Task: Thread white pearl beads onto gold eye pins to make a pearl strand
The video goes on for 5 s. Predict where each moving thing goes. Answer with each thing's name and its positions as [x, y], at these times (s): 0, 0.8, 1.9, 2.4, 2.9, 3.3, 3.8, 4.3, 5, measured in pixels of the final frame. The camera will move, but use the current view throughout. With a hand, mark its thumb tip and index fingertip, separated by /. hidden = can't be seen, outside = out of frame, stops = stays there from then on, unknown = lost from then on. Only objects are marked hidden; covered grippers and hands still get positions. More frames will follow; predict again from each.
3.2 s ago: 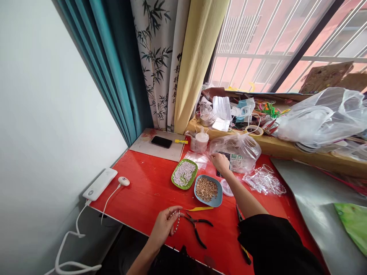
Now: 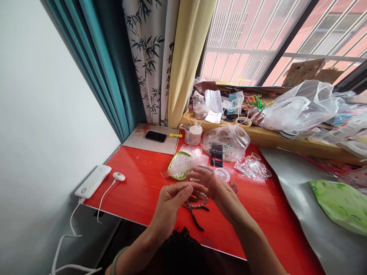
pearl bead bracelet: [197, 199] [246, 179] [201, 175] [197, 187] [202, 192] [198, 195] [190, 184] [195, 190] [201, 195]
small clear plastic bag: [188, 170] [192, 181] [196, 177] [197, 177] [199, 183] [197, 190] [190, 178] [195, 185] [192, 188]
left hand: [193, 185]/[203, 185] [196, 188]/[199, 184] [205, 194]/[204, 183] [200, 192]/[202, 177] [192, 180]/[206, 179] [191, 178]/[201, 178] [176, 169]/[192, 165] [182, 173]/[186, 173] [193, 193]/[203, 189]
right hand: [213, 172]/[194, 170] [243, 180]/[238, 175] [205, 174]/[193, 169] [206, 175]/[200, 179] [205, 175]/[198, 182] [195, 185]/[196, 189] [203, 168]/[196, 160] [208, 172]/[205, 161] [199, 191]/[194, 186]

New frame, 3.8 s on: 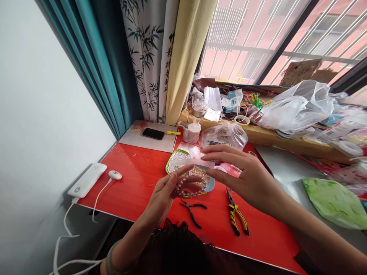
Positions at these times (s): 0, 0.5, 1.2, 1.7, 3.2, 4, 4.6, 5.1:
pearl bead bracelet: [192, 186] [196, 192] [202, 196] [204, 198] [192, 194] [191, 199] [202, 194] [198, 201]
small clear plastic bag: [192, 179] [196, 186] [193, 189] [204, 196] [192, 193] [191, 197] [200, 189] [193, 187]
left hand: [177, 170]/[193, 165] [183, 174]/[187, 173] [194, 194]/[204, 190] [203, 197]/[210, 195] [193, 189]/[197, 193] [193, 187]/[194, 189] [198, 181]/[202, 174] [201, 190]/[205, 199]
right hand: [206, 170]/[199, 161] [210, 173]/[207, 162] [200, 192]/[195, 187] [209, 193]/[204, 194] [190, 160]/[191, 157] [193, 161]/[194, 156] [215, 179]/[215, 169] [199, 183]/[192, 181]

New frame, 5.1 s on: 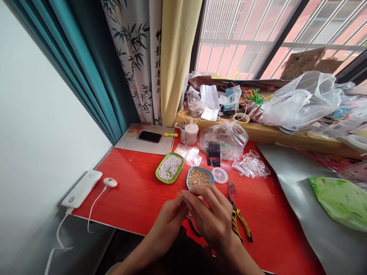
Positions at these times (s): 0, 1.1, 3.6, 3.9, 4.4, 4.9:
pearl bead bracelet: [189, 215] [180, 206] hidden hidden hidden [163, 185]
small clear plastic bag: [183, 199] [176, 194] hidden hidden hidden [163, 183]
left hand: [193, 202]/[198, 212] [184, 191]/[193, 195] unknown
right hand: [189, 195]/[182, 193] [180, 188]/[174, 186] [186, 117]/[187, 116] [187, 119]/[188, 118] [189, 124]/[191, 122] [187, 126]/[188, 123]

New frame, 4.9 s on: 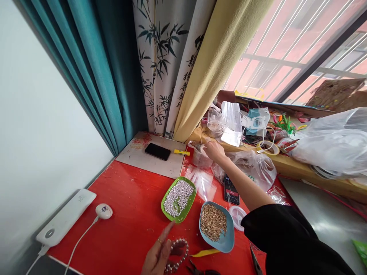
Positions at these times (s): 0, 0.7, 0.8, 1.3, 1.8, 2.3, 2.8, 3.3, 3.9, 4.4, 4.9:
pearl bead bracelet: [176, 255] outside outside outside outside outside [172, 274] [173, 273] [171, 274] [172, 268] [176, 267]
small clear plastic bag: [176, 251] [172, 272] [170, 272] [172, 268] [170, 270] [169, 269] [170, 268] [171, 267] [169, 268] [170, 262] [175, 261]
left hand: [171, 233]/[174, 223] [163, 250]/[166, 243] [161, 251]/[164, 245] [166, 249]/[168, 247] [165, 250]/[168, 249] [162, 250]/[165, 248] [165, 249]/[168, 248] [167, 247]/[169, 248] [163, 250]/[167, 249] [165, 244]/[167, 243] [171, 243]/[171, 243]
right hand: [203, 149]/[205, 146] [208, 150]/[210, 146] [209, 150]/[210, 146] [207, 160]/[208, 156] [203, 161]/[203, 156] [202, 159]/[202, 154] [205, 157]/[206, 153] [207, 154]/[208, 150] [204, 153]/[205, 149] [205, 156]/[207, 152] [205, 157]/[207, 153]

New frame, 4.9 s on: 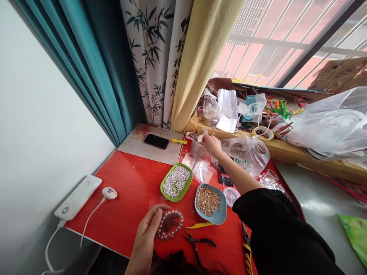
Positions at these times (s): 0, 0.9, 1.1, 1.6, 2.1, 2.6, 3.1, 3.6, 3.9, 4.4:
pearl bead bracelet: [170, 225] [167, 230] [167, 235] [173, 248] outside outside hidden hidden hidden hidden
small clear plastic bag: [169, 221] [165, 226] [165, 230] [173, 242] outside outside hidden hidden outside hidden
left hand: [165, 207]/[166, 209] [156, 207]/[166, 209] [154, 210]/[168, 209] [156, 214]/[169, 207] [163, 255]/[167, 245] outside outside unknown
right hand: [201, 143]/[203, 140] [198, 146]/[199, 142] [196, 142]/[196, 136] [190, 226]/[185, 233] [222, 267]/[214, 265] outside outside outside unknown

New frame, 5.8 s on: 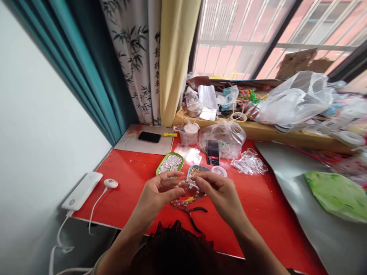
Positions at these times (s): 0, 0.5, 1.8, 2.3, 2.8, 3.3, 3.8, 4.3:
left hand: [185, 185]/[183, 176] [194, 185]/[191, 182] [183, 194]/[183, 196] [202, 195]/[200, 195] [211, 184]/[214, 184] [210, 187]/[209, 185] [221, 199]/[222, 201] [221, 183]/[219, 187]
right hand: [195, 178]/[191, 184] [241, 185]/[239, 183] unknown

